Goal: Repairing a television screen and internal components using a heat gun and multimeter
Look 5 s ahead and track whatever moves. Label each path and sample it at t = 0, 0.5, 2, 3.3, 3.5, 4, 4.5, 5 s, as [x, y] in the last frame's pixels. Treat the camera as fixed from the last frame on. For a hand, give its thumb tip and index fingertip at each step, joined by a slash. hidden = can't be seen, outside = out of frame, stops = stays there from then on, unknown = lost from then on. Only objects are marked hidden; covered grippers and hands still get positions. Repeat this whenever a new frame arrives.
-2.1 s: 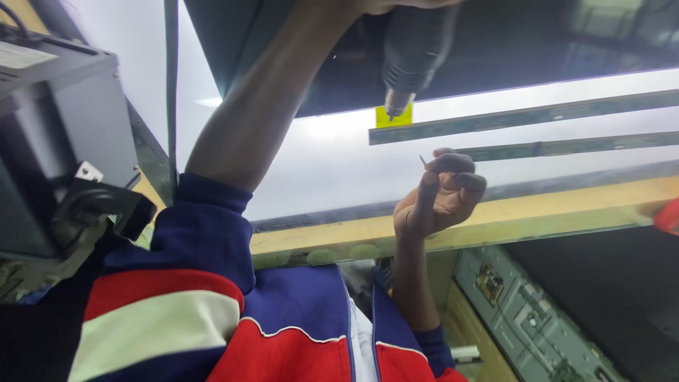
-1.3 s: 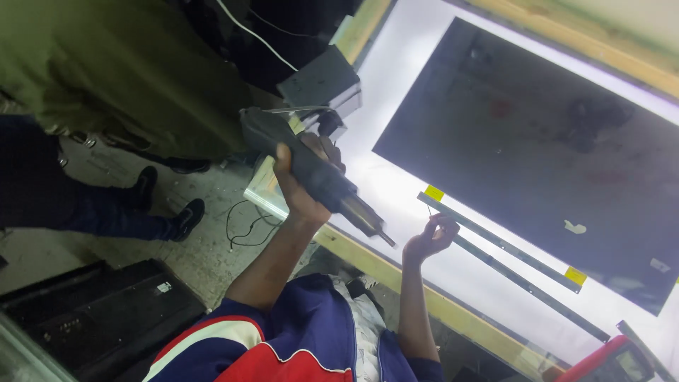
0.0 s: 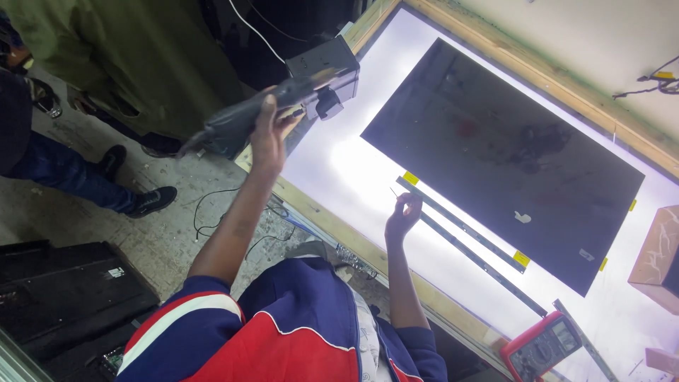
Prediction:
black heat gun: [260, 111] [322, 113] [334, 104] [331, 111] stops
long green circuit board strip: [459, 224] [459, 224] [459, 224] [498, 237] [482, 253] [602, 212] [616, 129] [645, 118]
thin metal pin: [394, 193] [403, 199] [381, 199] stops
left hand: [272, 101]/[277, 94] [329, 117]/[329, 112] [300, 124]/[310, 132] [419, 244]/[417, 238] [415, 245]/[414, 246] [428, 256]/[428, 252] [419, 254]/[421, 250] [414, 247]/[417, 244]
right hand: [403, 194]/[405, 197] [408, 204]/[408, 206] [389, 206]/[387, 201] [482, 251]/[478, 251] [475, 264]/[470, 262] [556, 235]/[553, 226] [570, 140]/[578, 132] [523, 180]/[533, 161]

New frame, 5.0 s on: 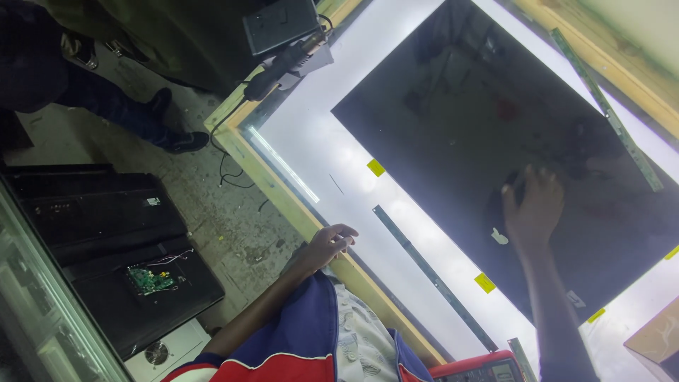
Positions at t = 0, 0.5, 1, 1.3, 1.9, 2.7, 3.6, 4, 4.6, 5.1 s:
black TV screen panel: [509, 159] [509, 159] [509, 159] [509, 159] [509, 159] [509, 159] [435, 187] [445, 188] [450, 184] [453, 183]
left hand: [350, 240]/[358, 237] [336, 220]/[345, 213] [254, 112]/[266, 109] [300, 143]/[304, 137] [266, 130]/[276, 124] [433, 230]/[456, 225] [449, 235]/[462, 234] [455, 242]/[462, 246] [474, 251]/[469, 247] [476, 251]/[475, 247]
right hand: [508, 189]/[530, 166] [457, 207]/[485, 189] [460, 284]/[471, 277] [439, 275]/[461, 269] [445, 274]/[469, 270] [526, 325]/[535, 321] [549, 336]/[546, 334] [555, 344]/[552, 341] [482, 278]/[481, 276] [484, 271]/[480, 272]

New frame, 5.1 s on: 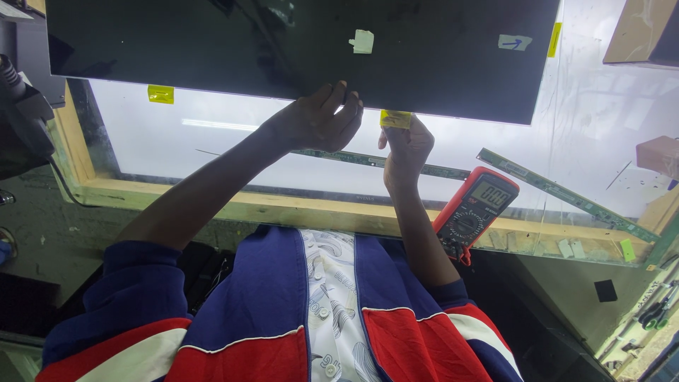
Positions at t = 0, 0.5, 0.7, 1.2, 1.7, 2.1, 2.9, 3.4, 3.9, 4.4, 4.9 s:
black TV screen panel: [302, 42] [301, 45] [299, 44] [299, 38] [310, 29] [314, 22] [291, 34] [248, 32] stops
small white wipe: hidden hidden hidden [411, 126] [505, 123] [501, 80] [427, 103] hidden hidden hidden hidden
left hand: [353, 113]/[352, 107] [353, 112]/[352, 107] [351, 111]/[350, 108] [356, 118]/[354, 114] [359, 112]/[357, 111] [359, 107]/[360, 108] [350, 119]/[355, 113] [258, 188]/[257, 185] [217, 237]/[216, 249] [206, 200]/[205, 208] [187, 209]/[188, 213]
right hand: [388, 120]/[385, 123] [391, 117]/[390, 122] [398, 121]/[398, 123] [418, 131]/[418, 133] [499, 130]/[497, 134] [501, 91]/[502, 98] [423, 121]/[421, 119] [305, 186]/[299, 174] [276, 176]/[270, 171] [237, 201]/[235, 195] [240, 204]/[235, 197]

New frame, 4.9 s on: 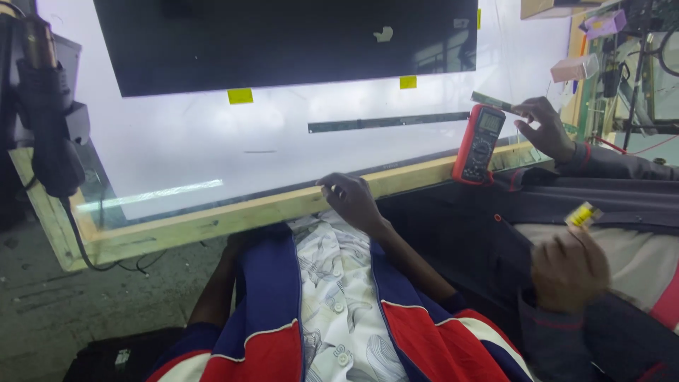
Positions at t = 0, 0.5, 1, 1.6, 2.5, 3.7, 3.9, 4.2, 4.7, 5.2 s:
black heat gun: [48, 117] [48, 117] [48, 117] [55, 122] [179, 103] [487, 16] [493, 13] [462, 13] [167, 215] [70, 263]
long green circuit board strip: [390, 122] [390, 122] [390, 122] [390, 122] [390, 122] [390, 122] [390, 122] [390, 122] [398, 129] [326, 113]
left hand: [226, 239]/[227, 243] [238, 239]/[238, 240] [179, 281]/[171, 279] [89, 177]/[98, 151] [137, 186]/[106, 133] [429, 63]/[426, 69] [433, 63]/[430, 69] [399, 65]/[393, 60] [131, 287]/[77, 274] [55, 314]/outside
right hand: [325, 186]/[319, 181] [420, 97]/[424, 88] [422, 84]/[423, 84] [420, 88]/[426, 84] [420, 87]/[415, 89] [424, 89]/[419, 91] [424, 90]/[419, 92] [419, 97]/[416, 100] [385, 133]/[384, 124] [297, 116]/[294, 115]

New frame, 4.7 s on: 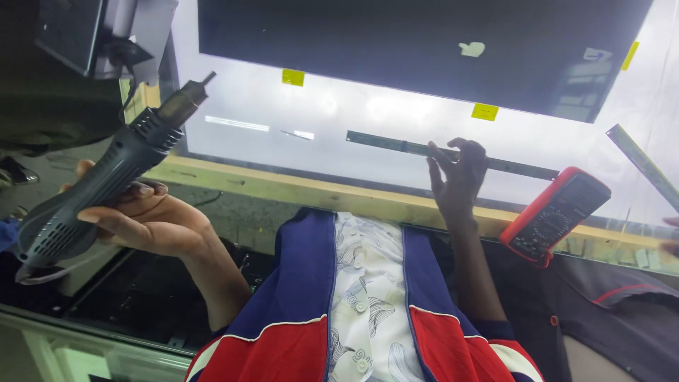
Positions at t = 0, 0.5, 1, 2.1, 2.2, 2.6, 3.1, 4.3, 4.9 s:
black heat gun: [115, 175] [104, 168] [101, 171] [110, 157] [109, 157] [103, 173] [103, 170] [106, 161] [111, 159]
long green circuit board strip: [453, 155] [374, 113] [373, 105] stops
left hand: [97, 216]/[67, 192] [63, 210]/[37, 189] [52, 212]/[25, 192] [64, 221]/[85, 203] [67, 219]/[83, 201] [60, 218]/[45, 191] [64, 227]/[58, 198] [68, 224]/[97, 219] [73, 225]/[101, 214]
right hand: [430, 155]/[430, 145] [335, 108]/[327, 108] [334, 97]/[326, 97] [322, 109]/[322, 77] [319, 127]/[319, 116] [339, 156]/[342, 166] [339, 155]/[340, 162] [339, 153]/[340, 162] [367, 139]/[367, 132]

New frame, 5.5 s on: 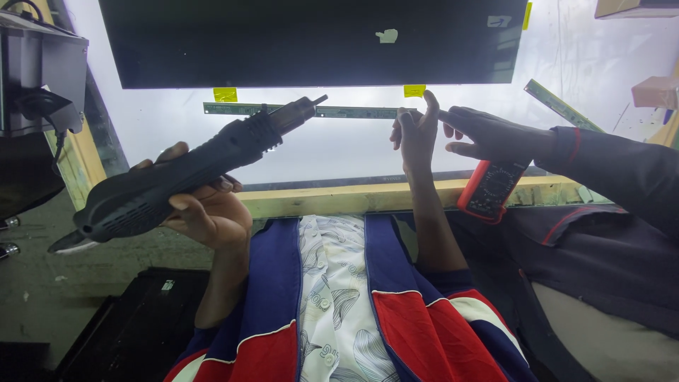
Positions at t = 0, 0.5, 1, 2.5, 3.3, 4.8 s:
black heat gun: [191, 175] [333, 93] [388, 69] [393, 75] [388, 77] [384, 74]
left hand: [160, 201]/[159, 164] [334, 98]/[312, 88] [392, 78]/[390, 77] [404, 87]/[403, 93] [399, 88]/[399, 96] [396, 84]/[397, 92]
right hand: [404, 110]/[424, 91] [433, 97]/[426, 91] stops

